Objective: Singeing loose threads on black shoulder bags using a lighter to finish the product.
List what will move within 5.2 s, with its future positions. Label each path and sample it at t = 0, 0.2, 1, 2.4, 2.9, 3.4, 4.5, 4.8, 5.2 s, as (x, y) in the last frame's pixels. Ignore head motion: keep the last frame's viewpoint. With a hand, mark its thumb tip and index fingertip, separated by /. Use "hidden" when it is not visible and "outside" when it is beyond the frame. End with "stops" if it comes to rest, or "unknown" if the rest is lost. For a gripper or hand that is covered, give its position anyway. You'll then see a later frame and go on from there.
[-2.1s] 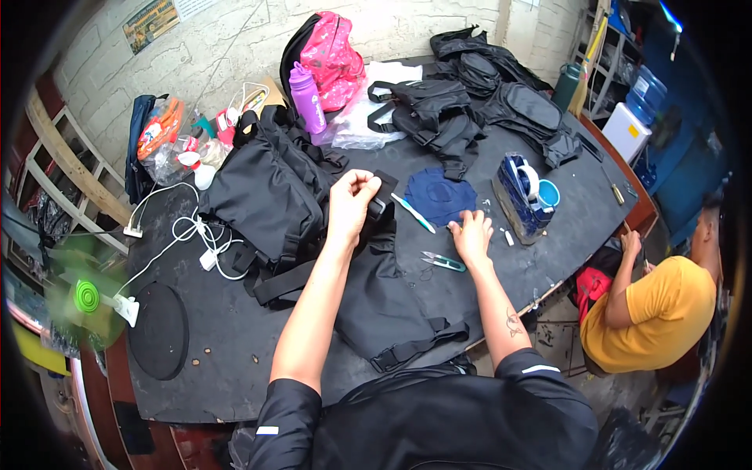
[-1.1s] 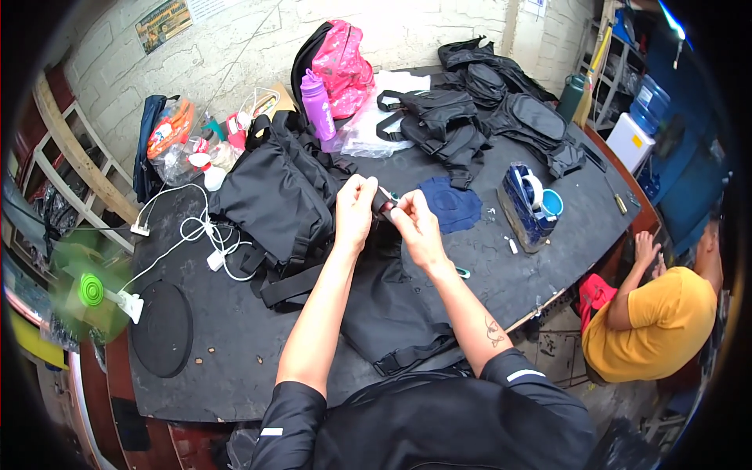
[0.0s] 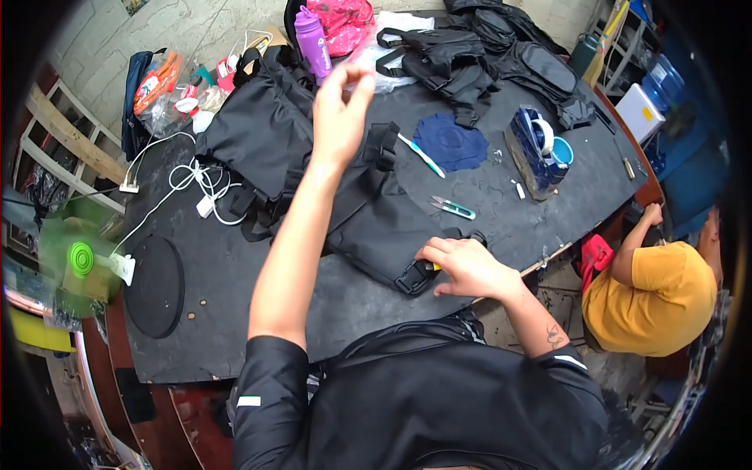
black shoulder bag with buckled straps: (378, 226) (385, 219) (365, 219) (354, 215) (354, 214) (358, 214) stops
yellow lighter: (435, 266) (426, 268) (431, 235) (418, 244) (417, 255) (414, 262) (411, 239) (410, 233) (407, 243)
left hand: (370, 81)/(367, 77) (398, 237)/(396, 242) (379, 272)/(383, 273) (387, 263)/(388, 261) (387, 262)/(388, 262) (387, 268)/(388, 266) (389, 265)/(390, 264) (394, 264)/(396, 261) (396, 268)/(398, 263)
right hand: (437, 288)/(424, 257) (429, 285)/(412, 259) (431, 239)/(425, 217) (418, 252)/(403, 235) (418, 257)/(403, 244) (415, 268)/(398, 254) (410, 277)/(399, 252) (394, 253)/(401, 247) (392, 265)/(395, 243)

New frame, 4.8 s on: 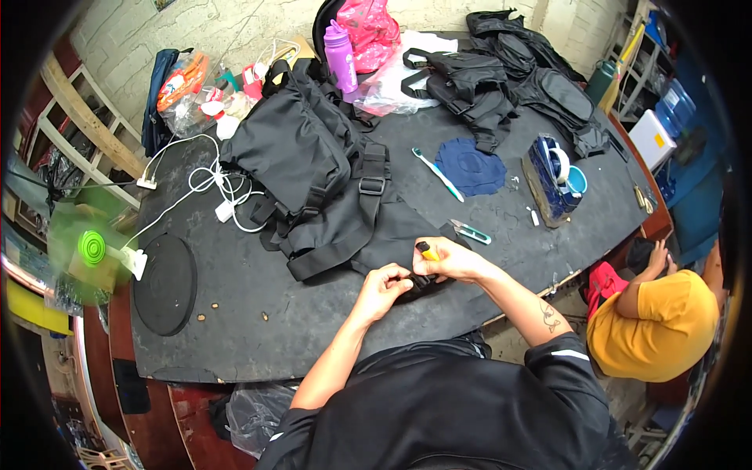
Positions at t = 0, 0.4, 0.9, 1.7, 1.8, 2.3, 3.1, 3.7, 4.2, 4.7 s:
black shoulder bag with buckled straps: (382, 230) (386, 229) (392, 240) (382, 250) (385, 249) (260, 79) (304, 129) (278, 114) stops
black Yamaha shoulder bag: (468, 76) (468, 76) (468, 76) (468, 76) (468, 76) (468, 76) (472, 69) (418, 80) (401, 151) (390, 149)
yellow lighter: (429, 253) (426, 263) (485, 229) (467, 228) (465, 228) (453, 227) (490, 103) (463, 135) (476, 215) (502, 218)
left hand: (410, 282)/(412, 279) (413, 286)/(415, 281) (355, 309)/(360, 301) (379, 281)/(338, 259) (383, 287)/(340, 260) (235, 126)/(215, 102) (337, 143)/(313, 106) (329, 102)/(361, 122) (356, 151)/(355, 138) (365, 158)/(337, 137)
right hand: (412, 272)/(419, 266) (410, 283)/(414, 262) (454, 223)/(479, 211) (416, 271)/(430, 260) (421, 284)/(433, 268) (435, 245)/(438, 226) (475, 96)/(483, 103) (440, 138)/(438, 117) (464, 221)/(476, 202) (432, 181)/(443, 172)

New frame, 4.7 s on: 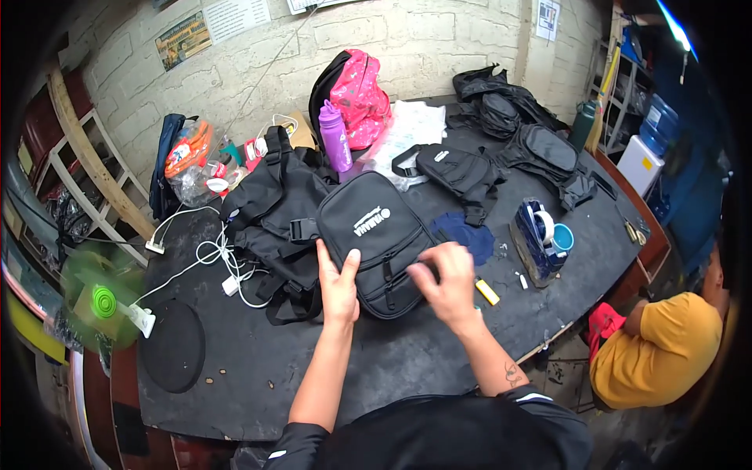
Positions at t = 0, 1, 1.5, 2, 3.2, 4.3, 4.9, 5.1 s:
black Yamaha shoulder bag: (378, 244) (366, 254) (396, 263) (378, 269) (383, 235) (372, 255) (383, 263) (382, 261)
left hand: (357, 251)/(331, 229) (328, 244)/(329, 228) (419, 309)/(422, 287) (354, 252)/(377, 244) (360, 289)/(373, 241) (408, 286)/(393, 252) (412, 286)/(399, 252) (414, 285)/(400, 252)
right hand: (418, 268)/(428, 259) (434, 290)/(433, 258) (426, 230)/(437, 228) (404, 298)/(410, 284) (449, 233)/(434, 228) (494, 293)/(492, 286) (430, 279)/(439, 277) (429, 280)/(441, 278)

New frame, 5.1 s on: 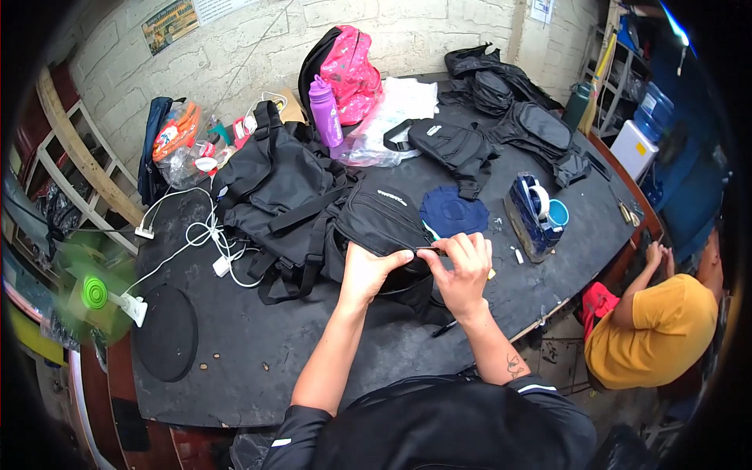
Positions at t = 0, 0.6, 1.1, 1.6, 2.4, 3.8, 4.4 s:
black Yamaha shoulder bag: (381, 224) (379, 226) (385, 225) (379, 239) (381, 229) (416, 186) (401, 187)
green thread snips: hidden hidden hidden hidden (427, 251) (457, 260) (451, 249)
left hand: (411, 256)/(396, 223) (409, 258)/(394, 222) (412, 256)/(399, 227) (389, 255)/(371, 218) (379, 249)/(380, 253) (358, 232)/(377, 206) (351, 228)/(369, 206)
right hand: (426, 251)/(438, 248) (426, 252)/(440, 251) (424, 251)/(433, 255) (421, 267)/(427, 254) (412, 259)/(423, 243) (480, 221)/(467, 234) (453, 207)/(443, 209)

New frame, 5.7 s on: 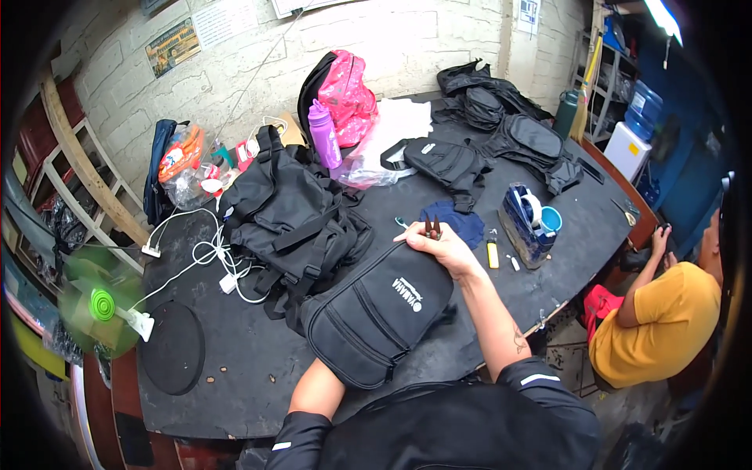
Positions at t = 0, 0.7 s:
green thread snips: (432, 229) (403, 275)
left hand: (419, 306)/(426, 275) (401, 304)/(396, 277)
right hand: (409, 239)/(401, 243) (399, 272)/(405, 265)

